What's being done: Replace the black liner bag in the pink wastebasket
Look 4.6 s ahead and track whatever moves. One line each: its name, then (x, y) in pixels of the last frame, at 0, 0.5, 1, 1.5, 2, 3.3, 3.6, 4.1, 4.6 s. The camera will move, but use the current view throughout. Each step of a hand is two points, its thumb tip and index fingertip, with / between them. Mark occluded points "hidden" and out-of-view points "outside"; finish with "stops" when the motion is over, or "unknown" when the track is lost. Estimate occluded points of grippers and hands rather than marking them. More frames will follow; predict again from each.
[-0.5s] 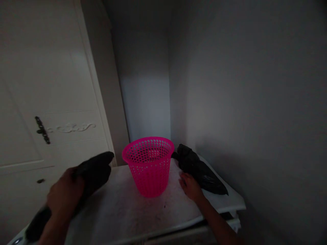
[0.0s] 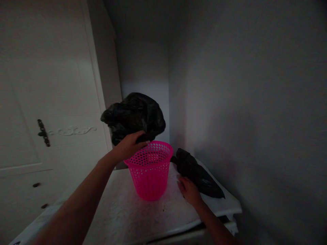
empty black liner bag: (135, 119) (152, 150) (148, 157) (149, 159) (150, 166) (150, 170) stops
left hand: (147, 141)/(146, 138) (145, 163)/(154, 158) (134, 190)/(138, 182) (125, 150)/(133, 151) (132, 159)/(134, 160) (134, 172)/(137, 173) stops
right hand: (180, 182)/(177, 180) (174, 160)/(171, 146) (176, 171)/(171, 162) (170, 146)/(169, 145) (168, 154)/(169, 155) (167, 167)/(163, 168) (167, 167)/(163, 168) unknown

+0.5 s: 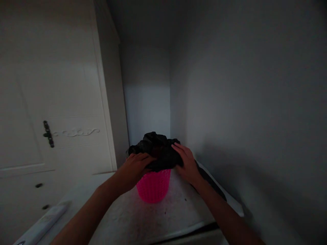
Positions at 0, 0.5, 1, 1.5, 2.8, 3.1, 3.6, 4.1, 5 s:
empty black liner bag: (156, 152) (151, 159) (152, 161) (153, 168) (152, 173) stops
left hand: (149, 165)/(157, 160) (137, 191)/(141, 184) (128, 152)/(135, 153) (135, 160)/(136, 162) (136, 173)/(139, 175) stops
right hand: (176, 162)/(174, 149) (178, 174)/(173, 165) (172, 149)/(171, 148) (169, 157)/(170, 157) (168, 169)/(165, 171) (168, 169)/(165, 170) unknown

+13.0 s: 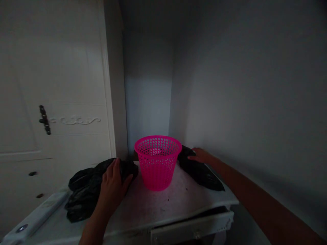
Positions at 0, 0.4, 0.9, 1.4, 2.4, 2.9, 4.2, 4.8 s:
black liner bag with trash: (201, 171) (196, 168) (201, 134) (166, 124) (158, 150) (161, 150) (158, 149) (155, 140)
pink plastic wastebasket: (158, 163) (160, 164) (160, 163) (163, 165) (167, 169) stops
left hand: (129, 174)/(118, 159) (157, 165)/(158, 154) (156, 163)/(159, 156) (146, 144)/(144, 136) (143, 142)/(149, 140) (153, 140)/(155, 143) (144, 140)/(146, 136) (139, 134)/(132, 130)
right hand: (189, 158)/(190, 152) (201, 167)/(197, 166) (210, 121)/(209, 121) (179, 102)/(177, 106) (155, 146)/(154, 144) (160, 140)/(154, 141) (163, 143)/(160, 142) (183, 125)/(181, 127)

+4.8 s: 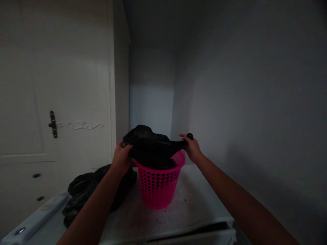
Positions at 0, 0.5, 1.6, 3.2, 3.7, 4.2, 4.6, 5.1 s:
black liner bag with trash: (153, 148) (152, 169) (160, 171) (160, 168) (157, 165) (156, 169) (158, 169) (159, 164)
left hand: (138, 142)/(131, 137) (125, 157)/(130, 151) (140, 188)/(130, 166) (140, 159)/(139, 157) (141, 160)/(140, 161) (134, 166)/(134, 164) (145, 169)/(146, 170) (138, 169)/(143, 169)
right hand: (182, 134)/(179, 135) (183, 160)/(181, 150) (187, 156)/(185, 153) (177, 150)/(176, 150) unknown

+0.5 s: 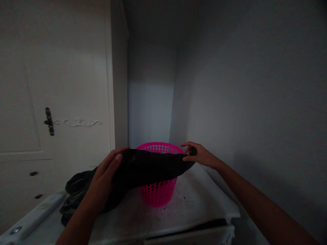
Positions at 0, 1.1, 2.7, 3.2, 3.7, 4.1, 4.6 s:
black liner bag with trash: (151, 167) (159, 169) (159, 166) (156, 163) (155, 168) (157, 167) (158, 162)
left hand: (123, 155)/(129, 149) (139, 187)/(129, 164) (139, 158)/(138, 155) (140, 158)/(139, 159) (133, 164)/(133, 163) (144, 168)/(145, 169) (137, 167)/(142, 168)
right hand: (183, 159)/(181, 148) (187, 155)/(184, 151) (176, 148)/(175, 148) unknown

